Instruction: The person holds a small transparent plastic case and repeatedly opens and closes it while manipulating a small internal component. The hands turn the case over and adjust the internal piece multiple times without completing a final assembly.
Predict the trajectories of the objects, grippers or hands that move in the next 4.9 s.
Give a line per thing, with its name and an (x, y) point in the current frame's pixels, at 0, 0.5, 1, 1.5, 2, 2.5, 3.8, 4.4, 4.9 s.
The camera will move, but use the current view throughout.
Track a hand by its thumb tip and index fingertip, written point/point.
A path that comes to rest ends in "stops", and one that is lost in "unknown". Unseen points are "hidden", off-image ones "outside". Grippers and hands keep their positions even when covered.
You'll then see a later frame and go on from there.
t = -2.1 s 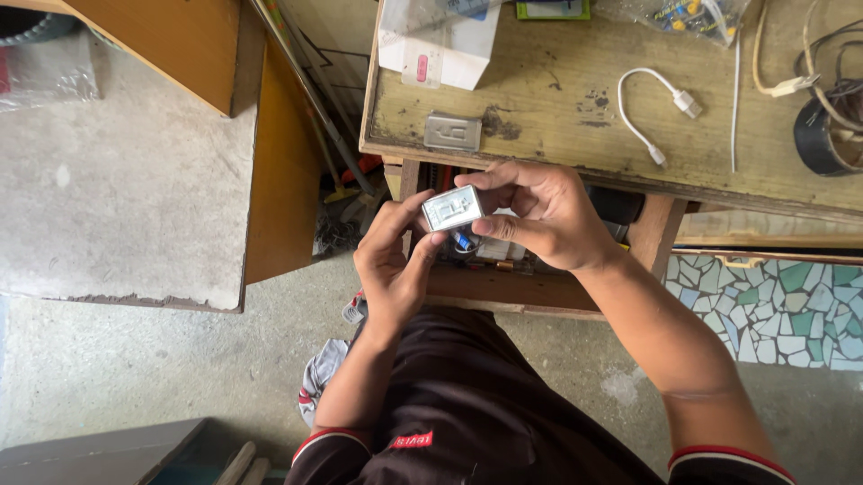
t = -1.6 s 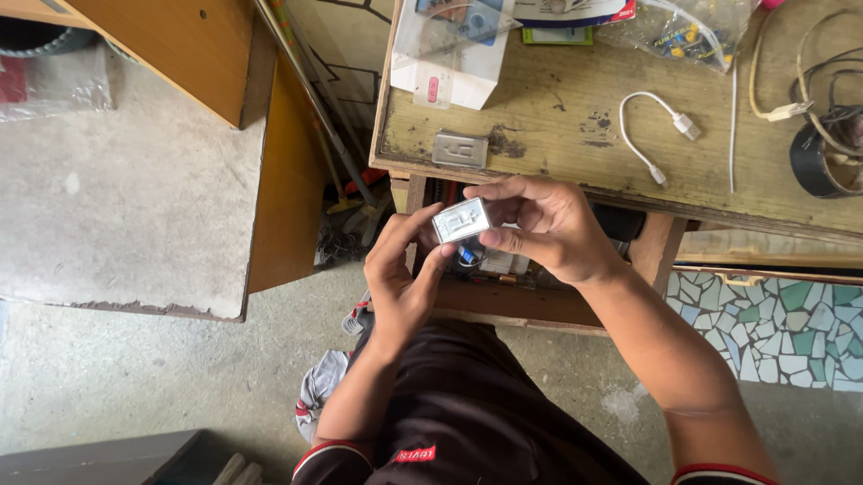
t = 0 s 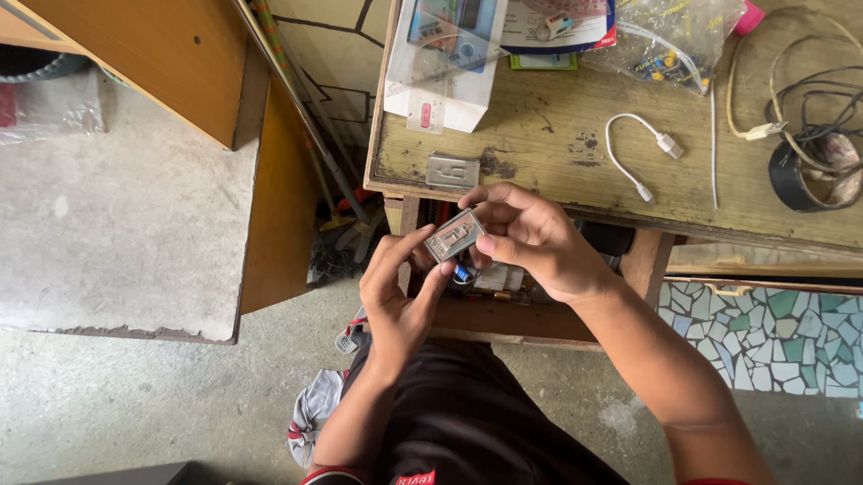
small clear plastic case with shiny silver insert: (454, 236) (464, 245) (484, 234) (489, 263) (495, 266) (514, 213) (494, 221) stops
small transparent grey plastic case: (452, 171) (452, 171) (452, 171) (452, 171) (452, 171) (452, 171) (452, 171) (461, 185) (483, 239)
left hand: (452, 263)/(431, 226) (457, 271)/(441, 233) (465, 264)/(454, 238) (468, 278)/(463, 269) (479, 272)/(476, 260) (470, 238)/(465, 228) (459, 204)/(459, 182) (451, 209)/(457, 192) (458, 260)/(480, 246)
right hand: (483, 243)/(465, 208) (488, 266)/(479, 223) (500, 256)/(503, 217) (518, 294)/(518, 265) (504, 294)/(522, 258) (522, 221)/(523, 192) (535, 308)/(532, 304) (534, 279)/(528, 270) (495, 274)/(499, 220)

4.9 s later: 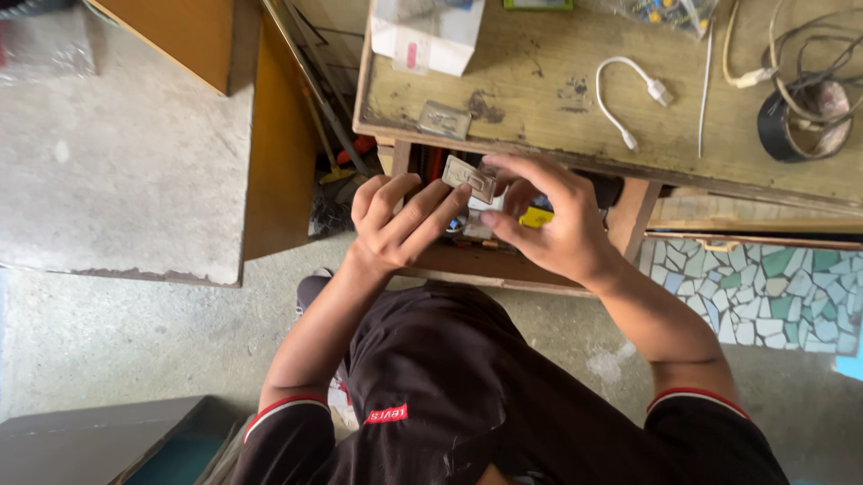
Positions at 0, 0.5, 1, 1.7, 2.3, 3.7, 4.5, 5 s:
small transparent grey plastic case: (469, 178) (495, 175) (503, 222) (508, 234) (501, 213) (494, 230) (482, 214) (487, 212)
left hand: (444, 199)/(466, 183) (460, 205)/(463, 196) (475, 233)/(475, 222) (480, 246)/(476, 239) (470, 221)/(470, 221) (468, 232)/(472, 230) (454, 213)/(458, 210) (464, 217)/(465, 208)
right hand: (481, 213)/(484, 158) (500, 203)/(512, 163) (518, 238)/(530, 212) (505, 251)/(501, 240) (497, 230)/(496, 222) (500, 248)/(498, 237) (515, 231)/(510, 218) (510, 215)/(502, 209)

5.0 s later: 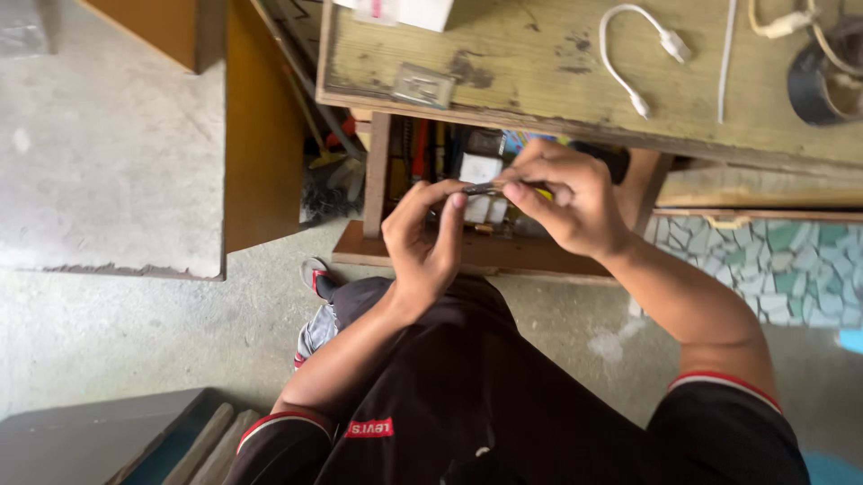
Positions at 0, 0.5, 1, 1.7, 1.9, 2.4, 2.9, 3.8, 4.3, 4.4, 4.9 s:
left hand: (458, 194)/(459, 184) (461, 193)/(468, 183) (462, 189)/(465, 181) (462, 205)/(469, 200) (456, 200)/(463, 195) (460, 211)/(463, 203) (461, 200)/(460, 195) (471, 203)/(463, 194) (469, 198)/(461, 194) (468, 198)/(460, 196) (470, 199)/(453, 206)
right hand: (510, 191)/(501, 185) (504, 185)/(494, 182) (508, 180)/(504, 181) (515, 197)/(503, 187) (511, 201)/(497, 194) (496, 217)/(494, 202) (496, 201)/(501, 187) (499, 198)/(510, 164) (504, 198)/(518, 193) (503, 200)/(519, 194) (498, 202)/(526, 196)

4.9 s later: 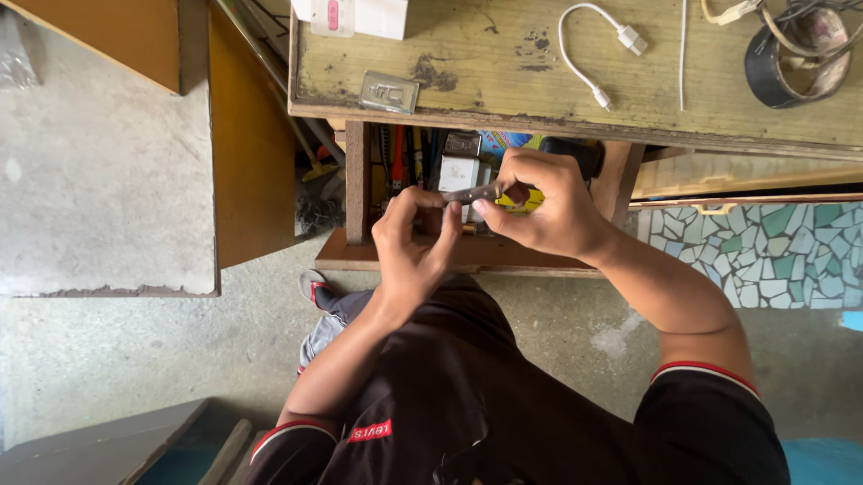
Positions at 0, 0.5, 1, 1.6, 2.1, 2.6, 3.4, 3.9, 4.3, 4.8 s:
small transparent grey plastic case: (471, 195) (472, 191) (469, 185) (469, 191) (472, 204) (469, 187) (467, 196) (465, 203) (465, 194) (473, 175)
left hand: (455, 203)/(439, 210) (457, 206)/(441, 208) (455, 199)/(442, 198) (446, 204)/(446, 193) (450, 212)/(450, 205) (448, 200)/(442, 203) (463, 220)/(452, 167) (463, 225)/(456, 179) (458, 216)/(446, 165) (453, 205)/(440, 168)
right hand: (482, 204)/(509, 197) (477, 195)/(514, 194) (482, 192)/(501, 193) (482, 200)/(488, 190) (486, 213)/(483, 205) (477, 207)/(482, 167) (473, 217)/(470, 176) (476, 226)/(471, 182) (476, 221)/(470, 174) (482, 193)/(471, 169)

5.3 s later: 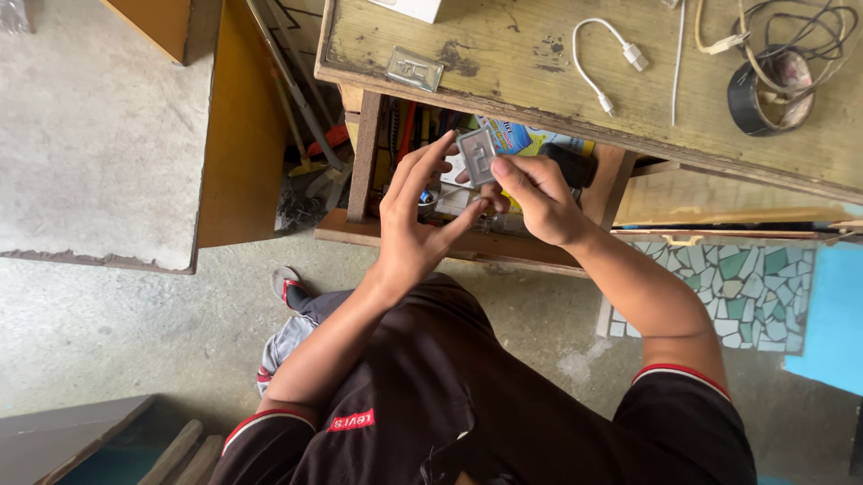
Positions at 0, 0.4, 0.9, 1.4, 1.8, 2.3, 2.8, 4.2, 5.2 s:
small transparent grey plastic case: (477, 156) (474, 164) (482, 178) (487, 184) (483, 190) (481, 190) (485, 186) (480, 191) (468, 190)
left hand: (478, 205)/(450, 134) (479, 200)/(455, 140) (487, 216)/(467, 152) (482, 221)/(478, 160) (485, 226)/(473, 167) (483, 222)/(470, 169) (483, 219)/(472, 165) (466, 213)/(463, 173) (447, 199)/(439, 184)
right hand: (501, 164)/(470, 183) (494, 170)/(484, 200) (492, 179)/(504, 183) (494, 180)/(510, 182) (489, 184)/(510, 186) (489, 185)/(506, 186) (492, 183)/(509, 186) (485, 197)/(489, 196) (475, 200)/(484, 191)

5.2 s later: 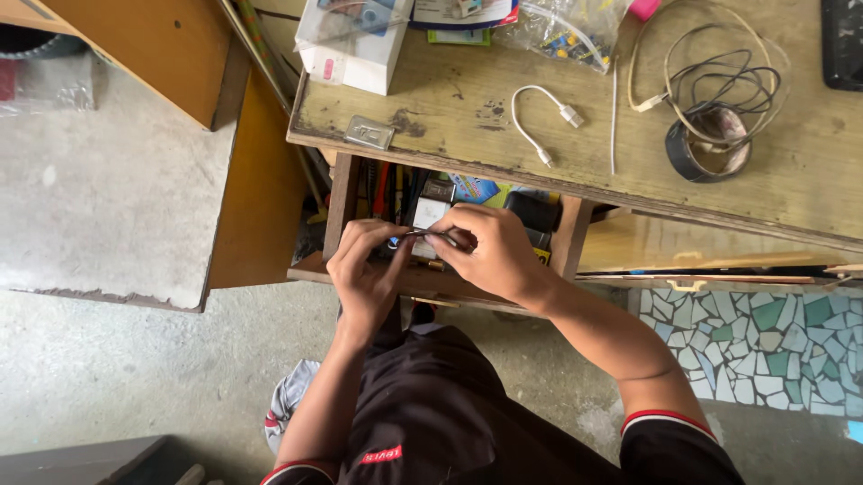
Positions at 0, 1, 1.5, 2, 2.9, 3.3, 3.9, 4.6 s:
left hand: (408, 241)/(397, 227) (400, 221)/(387, 225) (406, 243)/(391, 230) (382, 240)/(381, 229) (395, 242)/(388, 237) (400, 248)/(397, 243) (401, 243)/(393, 234) (395, 242)/(375, 214)
right hand: (431, 241)/(438, 233) (427, 239)/(428, 192) (427, 251)/(412, 217) (414, 247)/(413, 209) (425, 245)/(422, 231) (428, 248)/(424, 237) (427, 241)/(424, 236) (427, 239)/(427, 229)

